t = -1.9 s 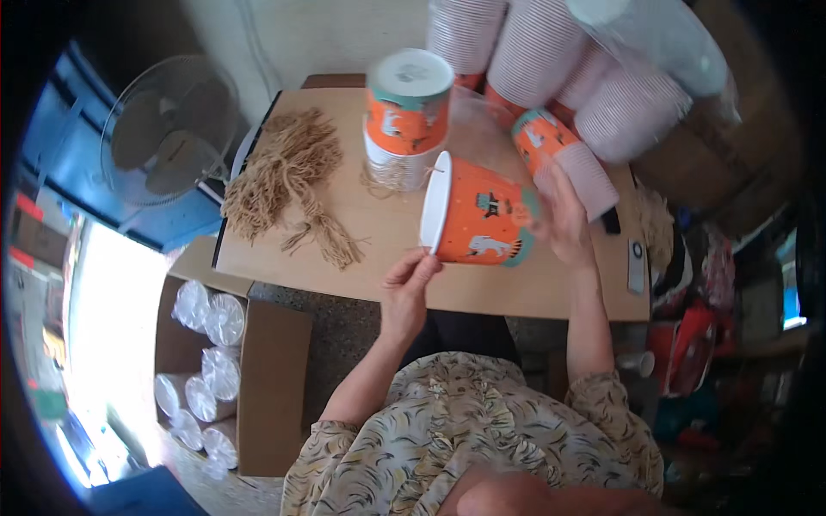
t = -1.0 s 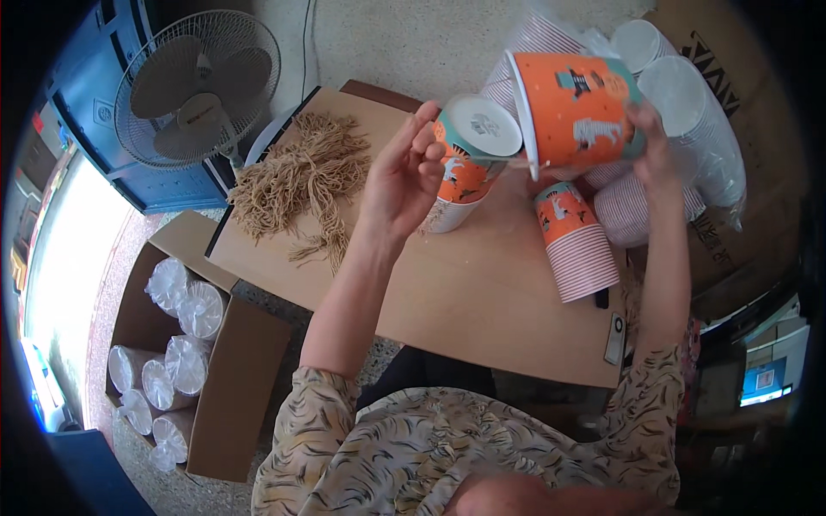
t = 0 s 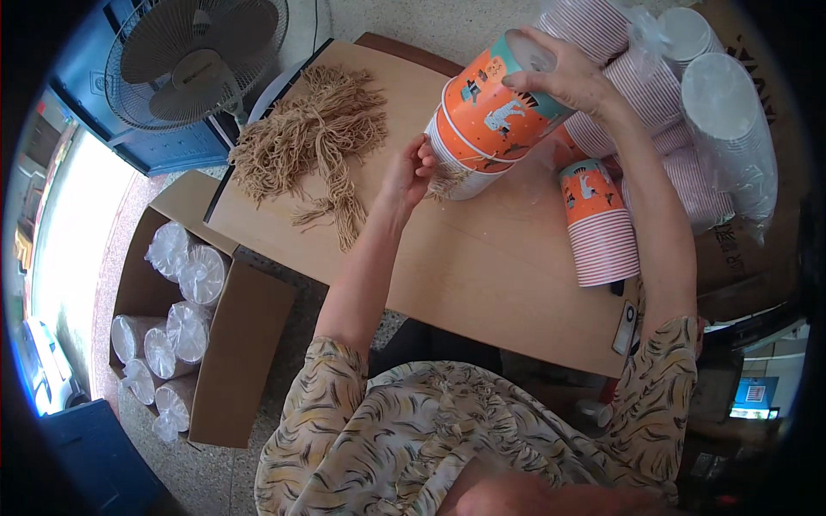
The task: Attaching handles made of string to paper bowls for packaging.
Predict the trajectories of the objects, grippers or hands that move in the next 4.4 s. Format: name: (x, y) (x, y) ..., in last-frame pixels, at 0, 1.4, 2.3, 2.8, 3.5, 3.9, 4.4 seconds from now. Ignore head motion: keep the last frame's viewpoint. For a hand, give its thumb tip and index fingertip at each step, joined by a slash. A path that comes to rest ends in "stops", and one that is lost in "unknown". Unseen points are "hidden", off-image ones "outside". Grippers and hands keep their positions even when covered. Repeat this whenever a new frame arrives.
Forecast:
orange printed paper bowl: (501, 101) (494, 115) (493, 116) (489, 117) (497, 116) stops
left hand: (420, 134)/(425, 137) (430, 144)/(434, 141) (449, 167)/(448, 161) (415, 150)/(413, 136) (603, 262)/(604, 259) (608, 273)/(607, 262) (603, 275)/(598, 264)
right hand: (512, 83)/(519, 33) (490, 96)/(513, 50) (492, 96)/(526, 51) (477, 90)/(518, 45) (611, 268)/(604, 259) (612, 274)/(604, 262) (610, 291)/(607, 281)

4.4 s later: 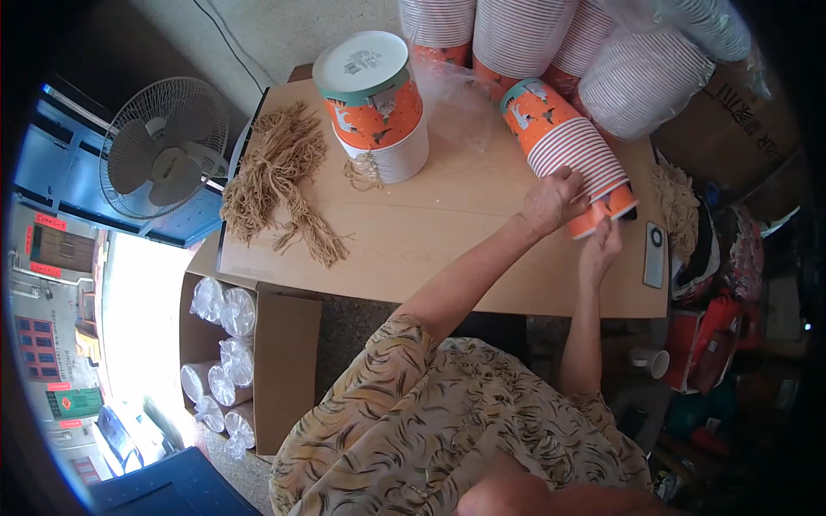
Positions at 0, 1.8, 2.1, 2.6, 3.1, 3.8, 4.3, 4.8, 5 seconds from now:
orange printed paper bowl: (603, 213) (428, 195) (428, 195) (428, 195) (428, 195) (428, 195) (428, 195) (440, 195) (436, 221)
piece of tan string: hidden (343, 233) (349, 230) (332, 244) (389, 275) (443, 273) (469, 279) (527, 234) (468, 211)
left hand: (586, 201)/(575, 190) (341, 237)/(338, 236) (343, 234)/(341, 232) (351, 258)/(347, 253) (462, 307)/(469, 303) (446, 276)/(447, 256) (461, 278)/(462, 275) (422, 175)/(421, 152) (410, 181)/(421, 155)
right hand: (607, 217)/(603, 207) (431, 260)/(426, 241) (420, 294)/(416, 282) (414, 294)/(411, 284) (477, 251)/(434, 263) (461, 282)/(456, 284) (482, 281)/(480, 283) (535, 240)/(535, 232) (476, 216)/(476, 209)

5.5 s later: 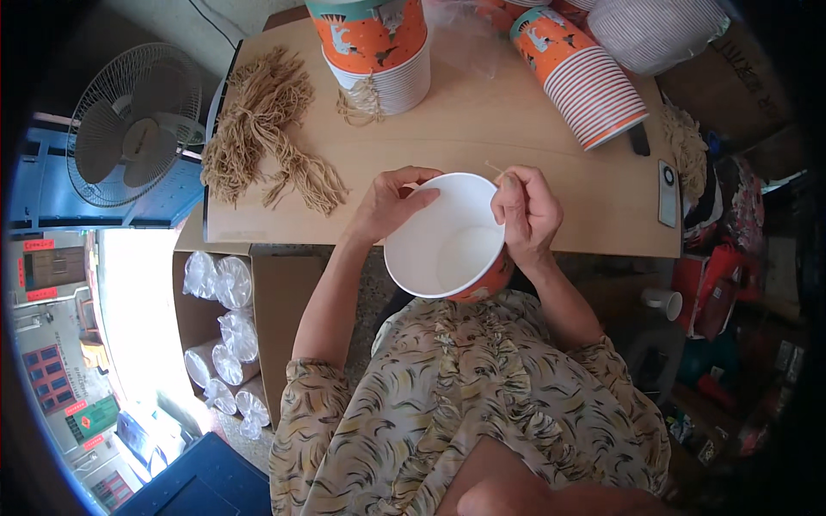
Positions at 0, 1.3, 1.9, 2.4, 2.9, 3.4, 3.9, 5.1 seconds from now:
orange printed paper bowl: (448, 237) (447, 254) (422, 167) (419, 157) (419, 157) (444, 203) (444, 211) (438, 185)
piece of tan string: (498, 170) (494, 186) (513, 206) (486, 230) (473, 250) (497, 236) (469, 253) (455, 234)
left hand: (437, 193)/(444, 181) (441, 210)/(438, 203) (370, 151)/(371, 129) (472, 247)/(477, 220) (456, 259)/(454, 241) (418, 270)/(430, 257) (427, 280)/(437, 264) (431, 259)/(451, 240)
right hand: (506, 179)/(499, 181) (506, 194)/(496, 196) (553, 170)/(542, 177) (492, 232)/(494, 239) (488, 244)/(488, 247) (503, 230)/(504, 233) (469, 252)/(478, 259) (460, 231)/(469, 230)

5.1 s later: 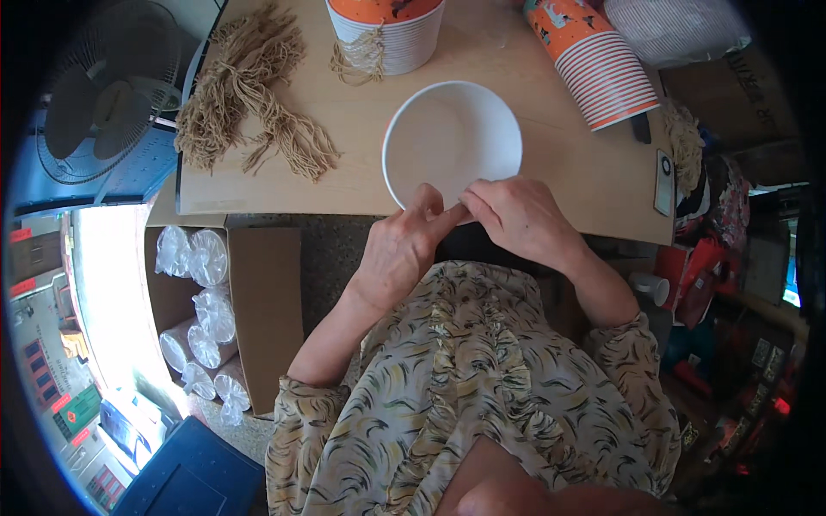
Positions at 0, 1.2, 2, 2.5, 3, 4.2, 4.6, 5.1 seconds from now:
orange printed paper bowl: (452, 148) (444, 118) stops
piece of tan string: (462, 204) (481, 222) (513, 185) (518, 182) (503, 176) stops
left hand: (434, 230)/(458, 211) (447, 185)/(467, 151) (505, 168)/(499, 186) (495, 180)/(498, 184) (493, 186)/(496, 170) (495, 186)/(500, 176) (490, 185)/(491, 174) (495, 184)/(499, 174)
right hand: (470, 201)/(477, 200) (493, 226)/(496, 231) (522, 193)/(525, 183) (537, 177)/(532, 176) (512, 175)/(511, 179) (513, 175)/(511, 179) (519, 164)/(514, 174) (514, 166)/(512, 173)

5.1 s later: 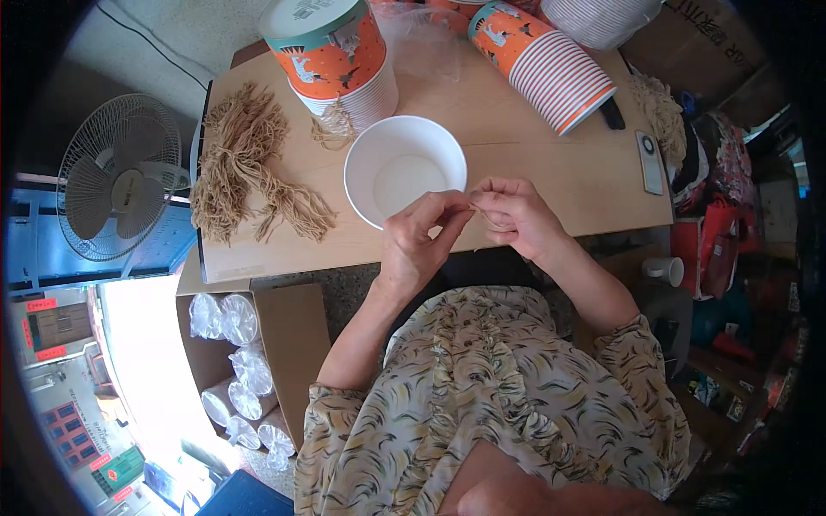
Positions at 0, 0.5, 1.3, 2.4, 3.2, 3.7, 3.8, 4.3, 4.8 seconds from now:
right hand: (480, 195)/(479, 202) (481, 186)/(475, 192) (474, 212)/(479, 206) (477, 195)/(470, 197) (475, 208)/(470, 203) (477, 208)/(472, 209) (478, 205)/(475, 210) (488, 191)/(485, 199) (493, 195)/(493, 194)

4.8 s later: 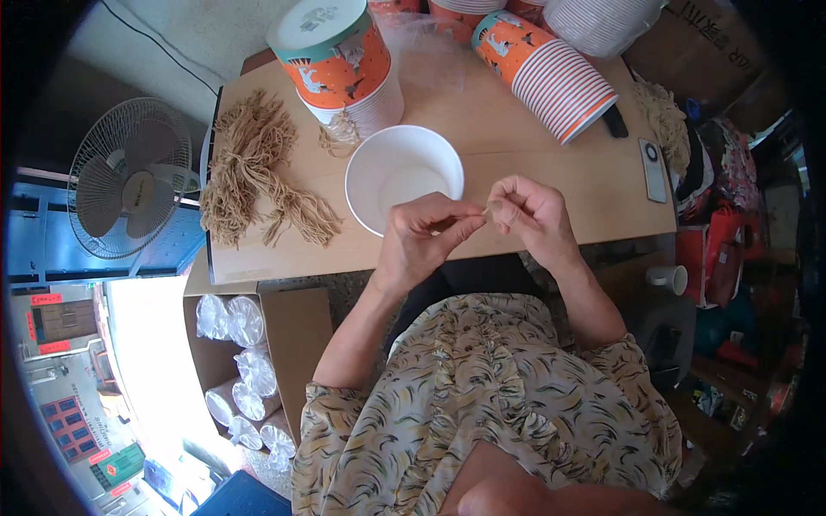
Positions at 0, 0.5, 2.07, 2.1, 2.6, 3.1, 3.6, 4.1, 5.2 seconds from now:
piece of tan string: (487, 212) (512, 221) (523, 182) (523, 182) (516, 223) (470, 249) (470, 252) (458, 243) (392, 86)
left hand: (474, 222)/(477, 211) (465, 229)/(467, 221) (517, 252)/(509, 203) (516, 254)/(508, 208) (478, 283)/(478, 276) (462, 265)/(459, 257) (421, 251)/(416, 249) (449, 252)/(448, 242) (425, 252)/(431, 212)
right hand: (492, 203)/(492, 202) (530, 225)/(534, 231) (574, 189)/(561, 188) (570, 190)/(556, 188) (528, 201)/(528, 187) (478, 244)/(473, 238) (492, 245)/(493, 248) (469, 239)/(454, 233) (443, 70)/(431, 65)

